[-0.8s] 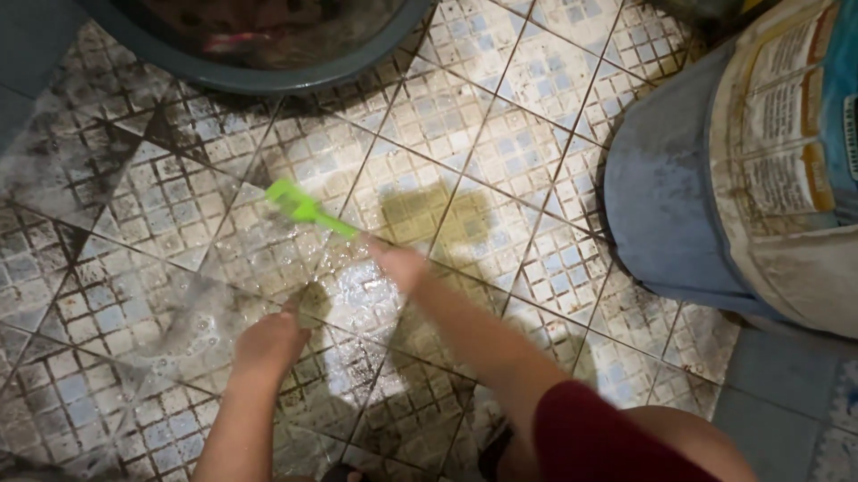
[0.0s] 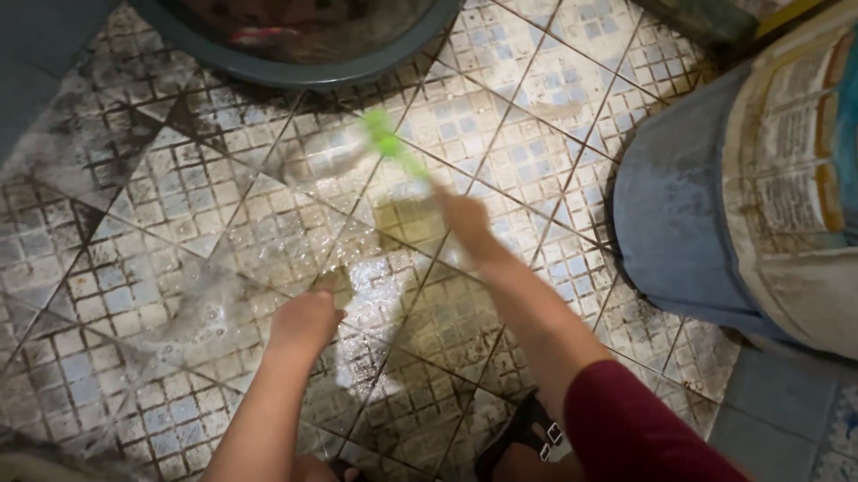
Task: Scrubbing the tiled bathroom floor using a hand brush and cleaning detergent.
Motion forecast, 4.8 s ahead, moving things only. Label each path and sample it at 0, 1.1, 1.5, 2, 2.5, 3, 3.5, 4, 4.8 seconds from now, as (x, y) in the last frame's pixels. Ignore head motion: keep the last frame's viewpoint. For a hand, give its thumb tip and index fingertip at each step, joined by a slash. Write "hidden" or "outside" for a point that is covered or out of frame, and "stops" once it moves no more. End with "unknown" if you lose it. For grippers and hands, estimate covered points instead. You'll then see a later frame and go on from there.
green long-handled scrub brush: (393, 147) (411, 216) (558, 282) (650, 349) (621, 334) (702, 434) (720, 409) outside (720, 420)
left hand: (343, 315)/(326, 296) (456, 269)/(450, 266) (574, 334)/(566, 327) (590, 369)/(586, 356) (621, 428)/(611, 429) (626, 448)/(625, 414) (609, 421)/(602, 397) (607, 419)/(598, 393) (588, 408)/(588, 369)
right hand: (438, 201)/(439, 189) (461, 281)/(461, 278) (522, 358)/(526, 359) (618, 399)/(615, 405) (625, 415)/(615, 419) outside (686, 470)/(682, 469) outside (684, 461)/(679, 469)

